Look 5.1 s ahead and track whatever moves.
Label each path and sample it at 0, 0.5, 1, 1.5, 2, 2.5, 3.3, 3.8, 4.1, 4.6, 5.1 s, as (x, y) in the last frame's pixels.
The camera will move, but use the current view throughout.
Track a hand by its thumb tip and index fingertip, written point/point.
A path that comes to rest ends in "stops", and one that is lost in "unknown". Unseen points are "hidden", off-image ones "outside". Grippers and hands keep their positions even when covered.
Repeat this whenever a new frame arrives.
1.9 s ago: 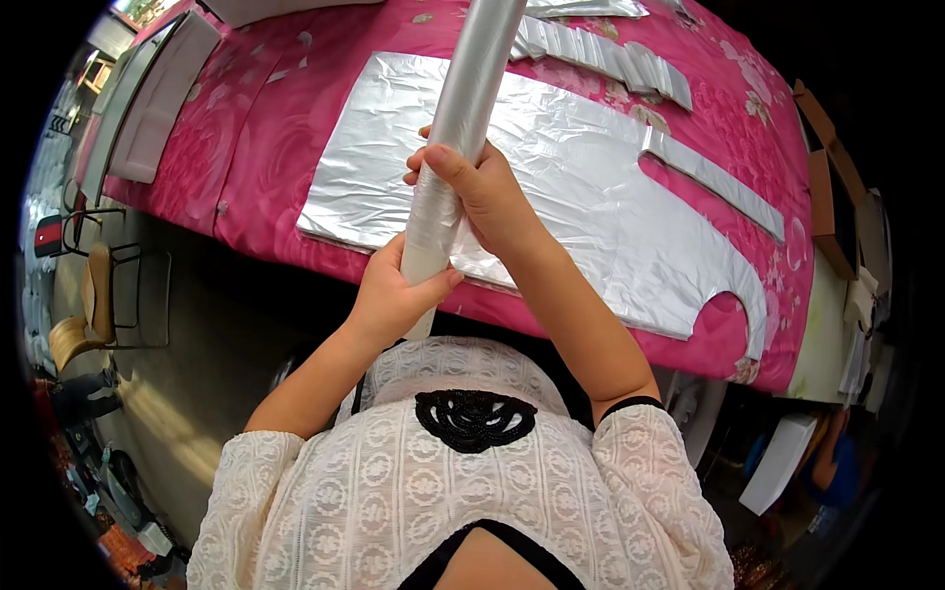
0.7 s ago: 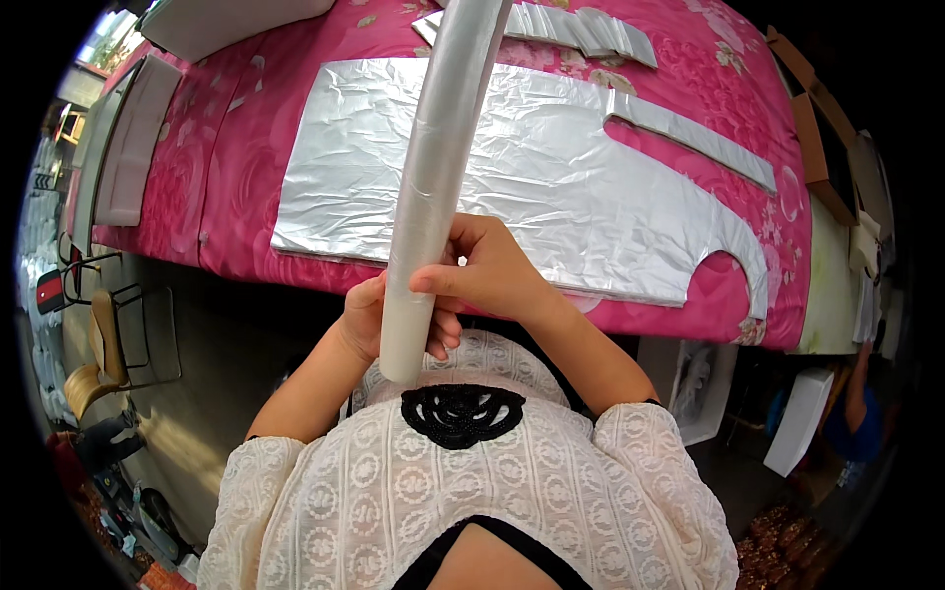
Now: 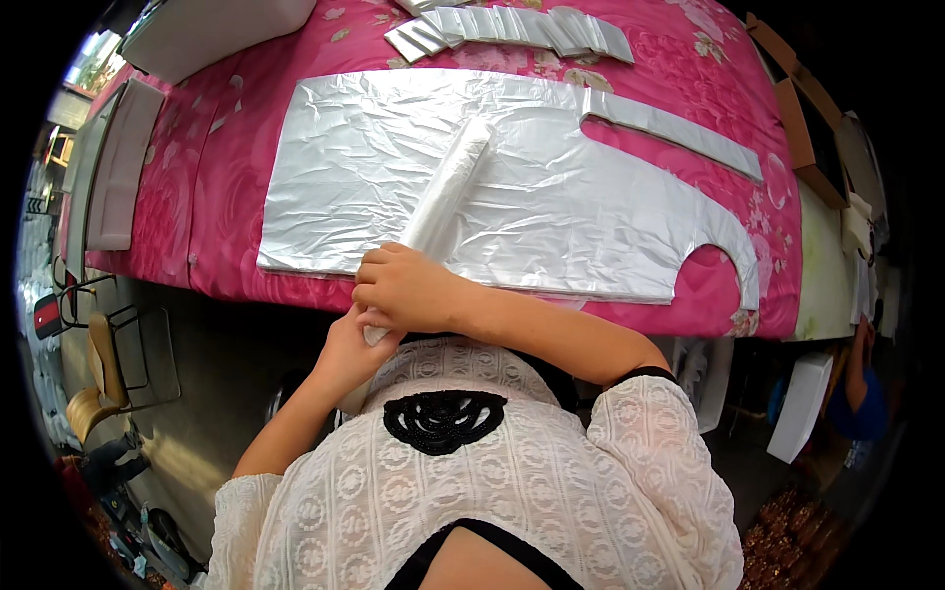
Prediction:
white rolling tube: (416, 239) (401, 280) (414, 301) (466, 273) (505, 206) (548, 183) (521, 125) (531, 109) stops
thin translucent plastic apron: (443, 199) (438, 217) (528, 173) (534, 188) (515, 177) (506, 191) (508, 212) (507, 215) (510, 219) (511, 190) (513, 187)
left hand: (399, 333)/(383, 307) (398, 345)/(380, 320) (386, 364)/(382, 336) (402, 300)/(415, 257) (491, 335)/(514, 262) (500, 343)/(517, 270) (497, 322)/(525, 287) (461, 330)/(482, 310) (466, 312)/(492, 286) (481, 226)/(481, 189) (505, 253)/(504, 193)
right hand: (365, 318)/(364, 298) (479, 124)/(484, 140) (600, 101)/(599, 110) (590, 96)/(588, 101) (556, 81)/(555, 84) (561, 210)/(556, 167) (529, 136)/(510, 106) (528, 267)/(502, 246) (524, 266)/(505, 239) (532, 223)/(529, 221) (530, 213)/(542, 189)

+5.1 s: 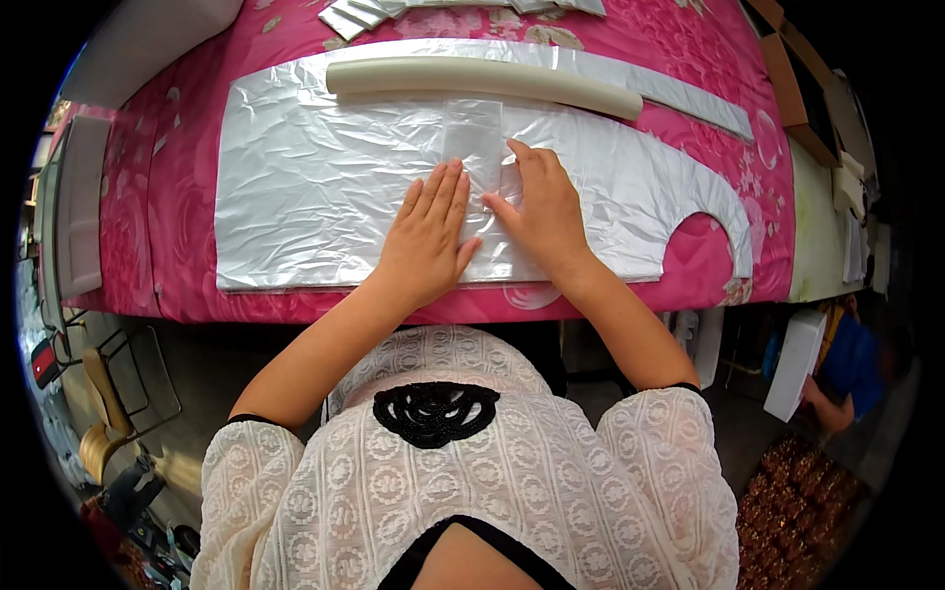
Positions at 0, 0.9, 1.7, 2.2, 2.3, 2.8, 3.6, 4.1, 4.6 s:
white rolling tube: (487, 77) (487, 77) (487, 77) (487, 77) (487, 77) (487, 77) (487, 77) (487, 77) (512, 92)
thin translucent plastic apron: (474, 165) (460, 211) (450, 193) (458, 195) (460, 194) (449, 195) (463, 111) (586, 3) outside
left hand: (472, 238)/(464, 173) (437, 265)/(457, 226) (440, 220)/(397, 168) (492, 239)/(454, 165) (494, 237)/(443, 160) (451, 258)/(416, 194) (369, 301)/(365, 268) (385, 297)/(432, 253) unknown
right hand: (495, 192)/(506, 163) (493, 240)/(475, 231) (475, 195)/(487, 206) (473, 192)/(489, 211) (471, 197)/(488, 210) (465, 194)/(466, 157) (498, 110)/(500, 103) (594, 6)/outside (580, 167)/(582, 116)

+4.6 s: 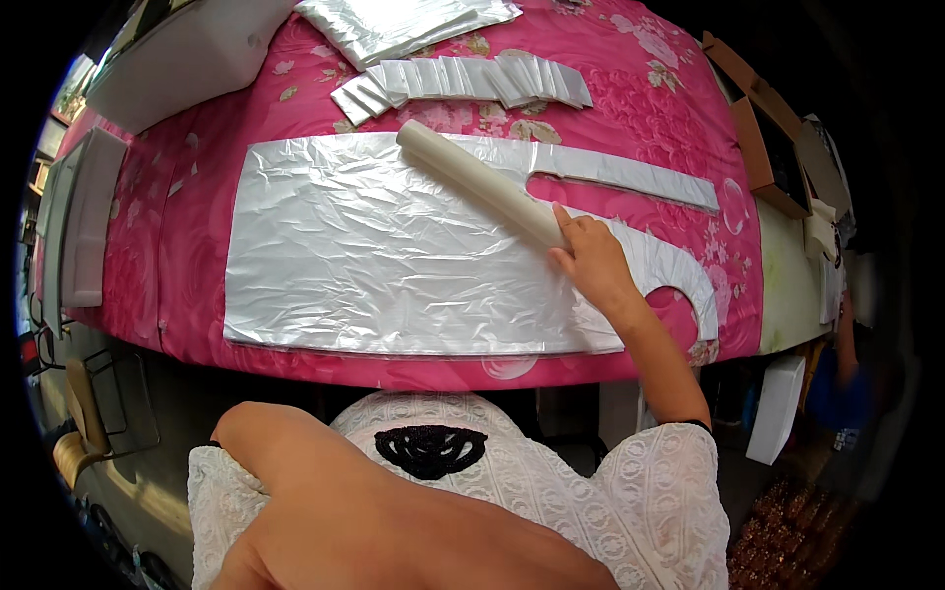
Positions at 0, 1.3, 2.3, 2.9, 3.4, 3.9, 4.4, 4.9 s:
white rolling tube: (496, 189) (538, 291) (521, 283) stops
thin translucent plastic apron: (443, 258) (610, 297) (449, 323) (490, 279) (490, 271) (488, 259) (491, 255) (453, 238)
right hand: (554, 252)/(557, 206) (610, 305)/(625, 307) (461, 343)/(469, 331) (710, 318)/(708, 317) (498, 404)/(514, 395) (510, 173)/(506, 200) (727, 163)/(713, 142) (232, 262)/(255, 232)

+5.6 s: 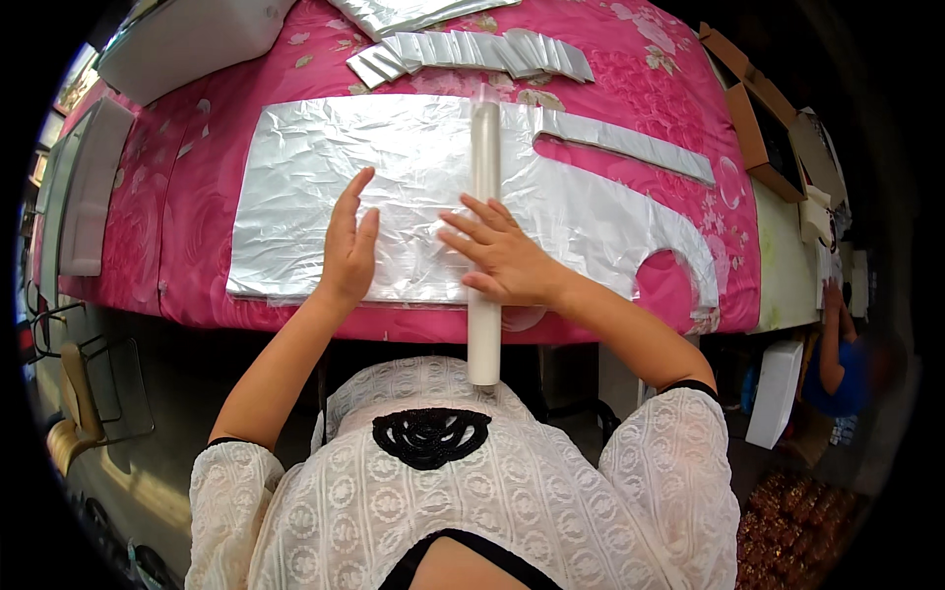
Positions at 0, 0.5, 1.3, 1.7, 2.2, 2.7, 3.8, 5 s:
white rolling tube: (486, 239) (271, 235) (260, 231) (289, 220) (338, 225) (349, 198) (374, 294) (430, 350)
thin translucent plastic apron: (413, 206) (273, 206) (258, 180) (293, 171) (351, 176) (351, 155) (403, 242) (517, 204)
left hand: (373, 214)/(370, 172) (242, 324)/(239, 296) (276, 340)/(309, 280) (337, 322)/(326, 292) (356, 334)/(367, 295) (297, 299)/(387, 304) (363, 354)/(352, 349) (343, 384)/(351, 351)
right hand: (457, 289)/(439, 244) (301, 250)/(280, 210) (291, 137)/(253, 173) (322, 276)/(327, 246) (369, 291)/(344, 263) (364, 294)/(351, 279) (464, 160)/(461, 144) (588, 127)/(587, 132)

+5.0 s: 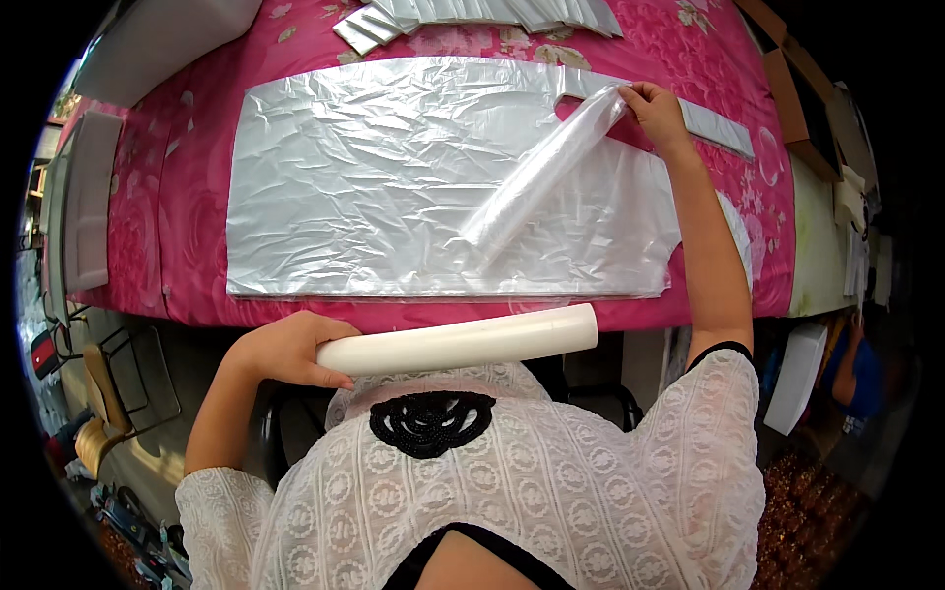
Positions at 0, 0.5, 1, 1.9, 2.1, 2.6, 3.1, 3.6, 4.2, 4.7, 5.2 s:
white rolling tube: (443, 345) (448, 217) (454, 218) (453, 116) stops
thin translucent plastic apron: (539, 173) (480, 177) (476, 183) (468, 218) (468, 219) (470, 223) (470, 199) (470, 188) (475, 217) (469, 217) (478, 216)
left hand: (351, 387)/(359, 348) (451, 319)/(478, 262) (464, 340)/(483, 276) (471, 337)/(501, 304) (453, 336)/(482, 309) (447, 330)/(470, 302) (439, 238)/(436, 205) (473, 264)/(464, 205) (443, 273)/(471, 239) (453, 242)/(429, 196) (488, 256)/(469, 181)
right hand: (617, 88)/(616, 93) (515, 83)/(518, 87) (479, 244)/(473, 200) (488, 126)/(469, 95) (495, 160)/(466, 134) (497, 276)/(475, 252) (492, 221)/(496, 235) (492, 219)/(500, 194) (504, 248)/(481, 237) (490, 225)/(496, 237) (485, 220)/(497, 237)

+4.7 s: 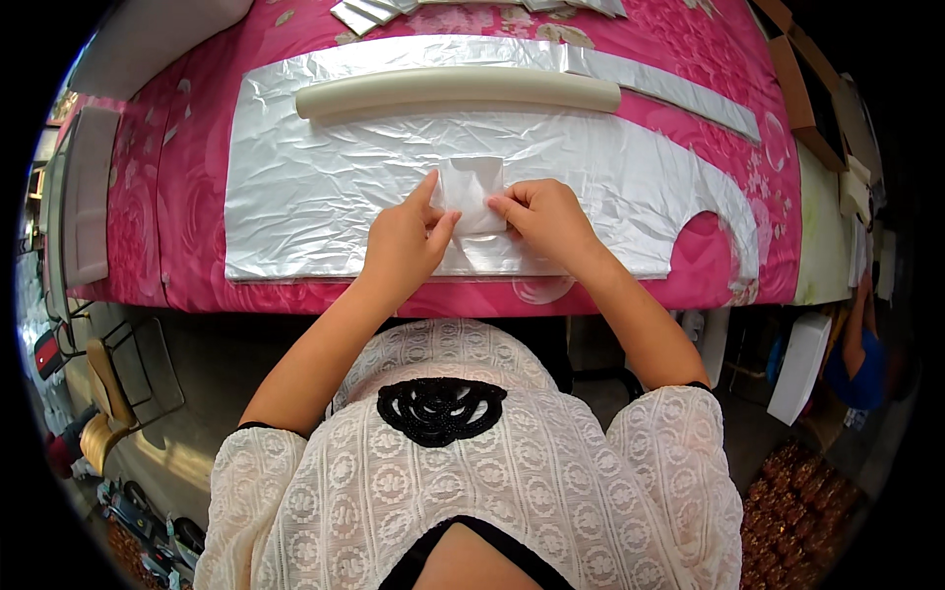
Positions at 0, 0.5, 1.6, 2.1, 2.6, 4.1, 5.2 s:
white rolling tube: (458, 87) (458, 87) (458, 87) (458, 87) (466, 100) (535, 194) (535, 195)
thin translucent plastic apron: (472, 195) (481, 194) (393, 317) outside outside stops
thin translucent plastic apron: (421, 155) (421, 155) (421, 155) (421, 155) (421, 155) (488, 172) (508, 163)
left hand: (456, 221)/(431, 175) (492, 235)/(472, 158) (382, 326)/(380, 319) (390, 299)/(392, 267) (426, 266)/(434, 225) (258, 171)/(263, 151) (506, 212)/(517, 153)
right hand: (493, 204)/(500, 216) (488, 198)/(501, 216) (402, 290)/(400, 279) (624, 5)/(630, 8) (541, 137)/(543, 102) (530, 324)/(560, 305) (694, 72)/(678, 56)

